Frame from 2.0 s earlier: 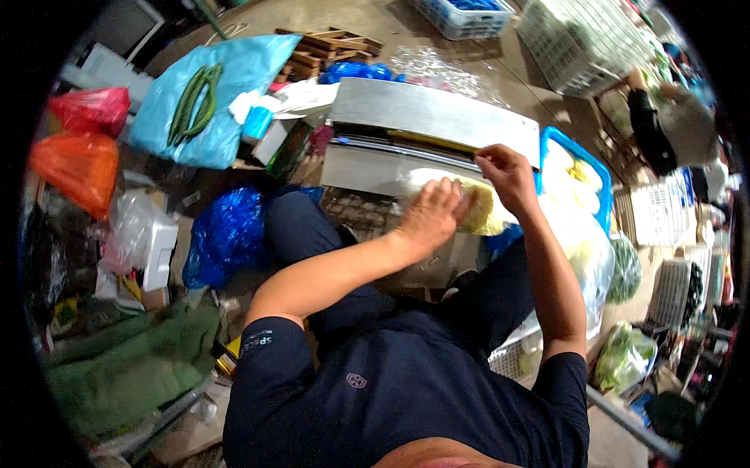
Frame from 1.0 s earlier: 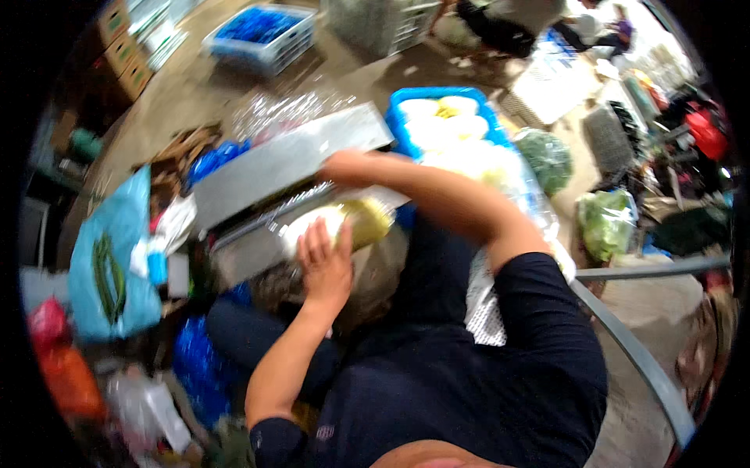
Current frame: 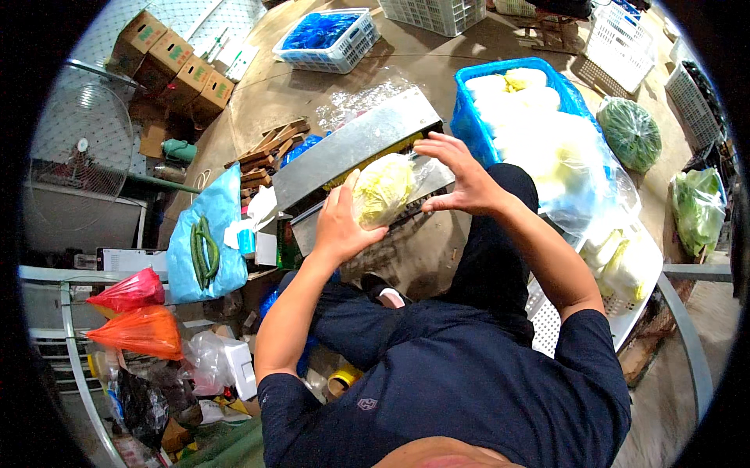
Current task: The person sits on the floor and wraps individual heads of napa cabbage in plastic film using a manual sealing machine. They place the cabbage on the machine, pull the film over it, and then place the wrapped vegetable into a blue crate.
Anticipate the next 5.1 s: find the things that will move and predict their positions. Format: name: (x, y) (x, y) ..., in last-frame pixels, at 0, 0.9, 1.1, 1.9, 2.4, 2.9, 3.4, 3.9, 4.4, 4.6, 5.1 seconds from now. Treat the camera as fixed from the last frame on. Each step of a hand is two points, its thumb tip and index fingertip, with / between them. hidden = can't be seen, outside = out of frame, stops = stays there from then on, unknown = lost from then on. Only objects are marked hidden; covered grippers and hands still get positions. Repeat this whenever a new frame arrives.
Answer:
napa cabbage: (382, 190) (400, 283) (404, 277) (311, 212) (309, 217) (315, 215) (335, 211) (360, 208) (416, 198) (419, 197) (586, 263)
left hand: (382, 229)/(355, 172) (379, 313)/(406, 260) (380, 309)/(406, 253) (306, 235)/(314, 199) (311, 237)/(297, 208) (287, 237)/(300, 203) (296, 232)/(320, 195) (319, 214)/(353, 183) (382, 207)/(409, 178) (380, 190)/(428, 162) (524, 257)/(510, 197)
right hand: (426, 203)/(420, 152) (371, 237)/(370, 239) (365, 248)/(361, 242) (394, 205)/(379, 206) (399, 166)/(392, 187) (374, 200)/(367, 216) (387, 185)/(381, 179) (376, 243)/(375, 164) (434, 258)/(445, 160) (502, 197)/(471, 154) (597, 271)/(589, 258)

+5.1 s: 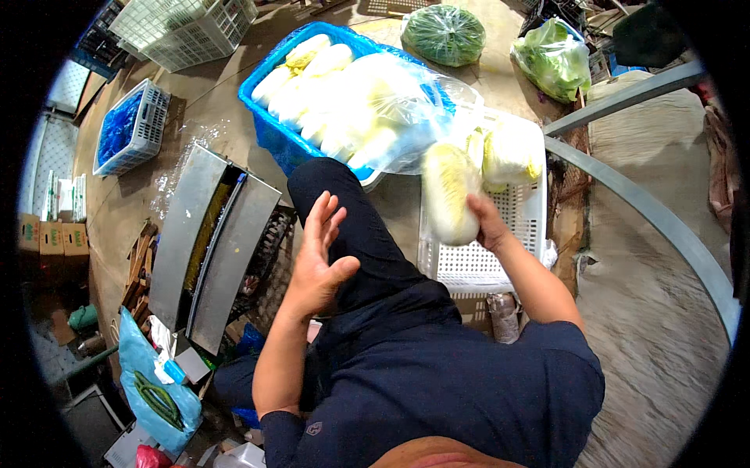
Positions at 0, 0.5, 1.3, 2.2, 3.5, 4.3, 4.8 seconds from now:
napa cabbage: (451, 193) (487, 145) (490, 136) hidden hidden hidden hidden
napa cabbage: (393, 99) (393, 99) (393, 99) (384, 91) (431, 66) (296, 202) (268, 201)
large clear plastic bag: (404, 112) (404, 112) (378, 116) (389, 111) (401, 82) (92, 199) outside
left hand: (356, 262)/(324, 196) (303, 258)/(299, 227) (285, 290)/(275, 268) (293, 290)/(279, 273) (277, 64)/(277, 69) (48, 352)/(49, 329) outside
right hand: (467, 195)/(454, 183) (480, 144)/(511, 136) (354, 139)/(353, 134) (392, 103)/(406, 81) (486, 69)/(466, 70) (349, 158)/(321, 153) (324, 151)/(299, 164)

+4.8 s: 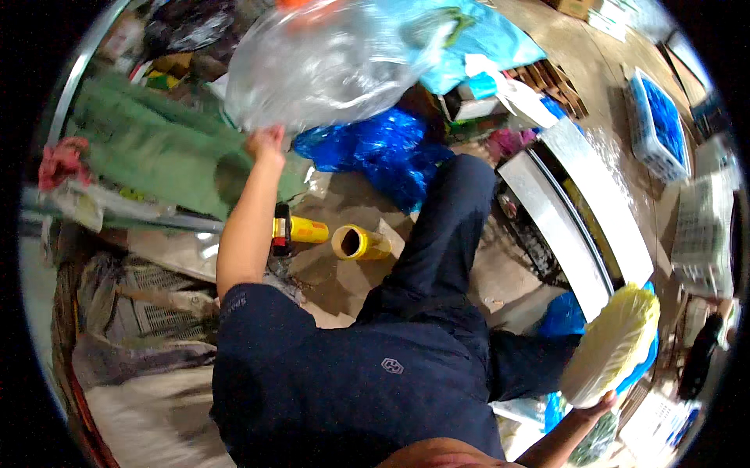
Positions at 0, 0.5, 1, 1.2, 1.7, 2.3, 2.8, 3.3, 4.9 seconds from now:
napa cabbage: (611, 346) (623, 273) (619, 195) (609, 198) (617, 204) (616, 205) (616, 205) (606, 210) (560, 257)
large clear plastic bag: (328, 64) (366, 150) (402, 162) stops
left hand: (258, 128)/(259, 123) (297, 141)/(288, 144) (335, 122)/(333, 110) (403, 121)/(410, 106) (536, 181)/(543, 172) (565, 185)/(560, 192) (547, 140)/(552, 154) (588, 206)/(602, 168) (545, 292)/(578, 271)
right hand: (610, 392)/(604, 351) (627, 302)/(616, 286) (617, 232)/(638, 193) (611, 236)/(628, 190) (621, 241)/(653, 212) (611, 268)/(607, 264) (648, 318)/(641, 304) (608, 247)/(637, 225) (614, 298)/(615, 296)

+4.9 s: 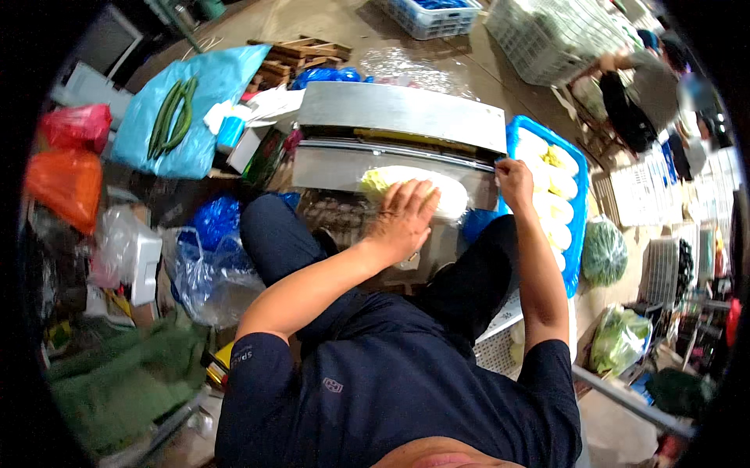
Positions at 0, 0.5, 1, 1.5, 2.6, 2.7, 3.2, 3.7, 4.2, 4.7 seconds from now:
napa cabbage: (416, 190) (409, 195) (396, 173) (420, 166) (409, 278) (407, 280) (413, 275) (402, 229) (368, 159) (359, 159)
left hand: (428, 231)/(436, 191) (428, 231)/(438, 200) (426, 203)/(445, 168) (414, 188)/(446, 148) (396, 297)/(426, 256) (393, 296)/(425, 257) (391, 288)/(431, 255) (365, 220)/(413, 206) (314, 166)/(362, 122) (356, 183)/(336, 127)
right hand: (499, 168)/(499, 165) (405, 148)/(406, 151) (405, 160)/(402, 137) (451, 210)/(483, 178) (418, 223)/(415, 223) (413, 224)/(404, 225) (436, 197)/(419, 189) (456, 208)/(417, 188) (435, 198)/(423, 186) (455, 173)/(441, 184)

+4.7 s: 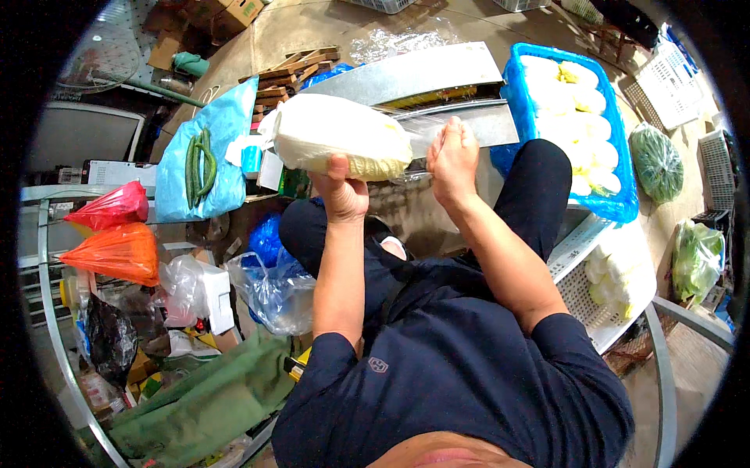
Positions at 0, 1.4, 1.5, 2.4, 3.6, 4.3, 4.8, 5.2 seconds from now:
napa cabbage: (342, 138) (382, 145) (394, 145) (609, 256) (620, 261) (620, 261) hidden hidden
napa cabbage: hidden hidden hidden (564, 154) (564, 154) (564, 154) (568, 157) (596, 140)
left hand: (341, 159)/(320, 120) (327, 150)/(373, 116) (335, 147)/(376, 117) (472, 171)/(470, 153) (427, 186)/(423, 170) (411, 192)/(404, 179) (405, 194)/(402, 182) (418, 186)/(415, 172)
right hand: (454, 119)/(443, 134) (388, 171)/(393, 95) (409, 151)/(408, 99) (609, 241)/(617, 256) (553, 166)/(550, 151) (535, 169)/(531, 154) (561, 181)/(546, 146) (602, 144)/(618, 121)

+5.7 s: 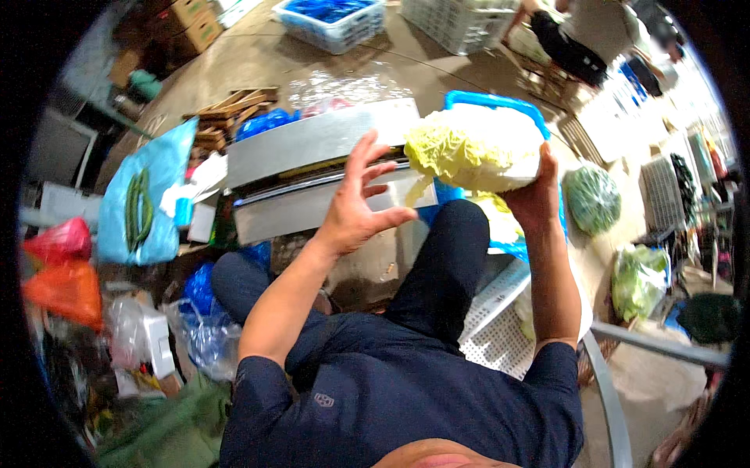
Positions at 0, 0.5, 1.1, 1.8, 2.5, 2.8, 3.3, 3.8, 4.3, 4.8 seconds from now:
napa cabbage: (475, 149) (386, 184) (323, 223) (322, 219) (332, 203) (333, 203) (352, 197) (319, 213) (321, 134) (326, 121)
small torn cabbage leaf piece: (417, 190) (278, 233) hidden hidden hidden hidden hidden hidden hidden hidden
left hand: (415, 220)/(371, 133) (287, 235)/(292, 228) (295, 258)/(242, 208) (274, 220)/(263, 222) (282, 207)/(282, 204) (290, 210)/(286, 206) (267, 221)/(262, 210) (279, 218)/(273, 194) (287, 130)/(292, 133) (292, 118)/(293, 128)
right hand: (550, 143)/(510, 129) (453, 168)/(417, 163) (383, 195)/(353, 209) (389, 199)/(374, 195) (395, 200)/(393, 179) (389, 204)/(399, 177) (407, 196)/(394, 183) (384, 186)/(364, 197) (351, 98)/(361, 124) (379, 104)/(389, 124)

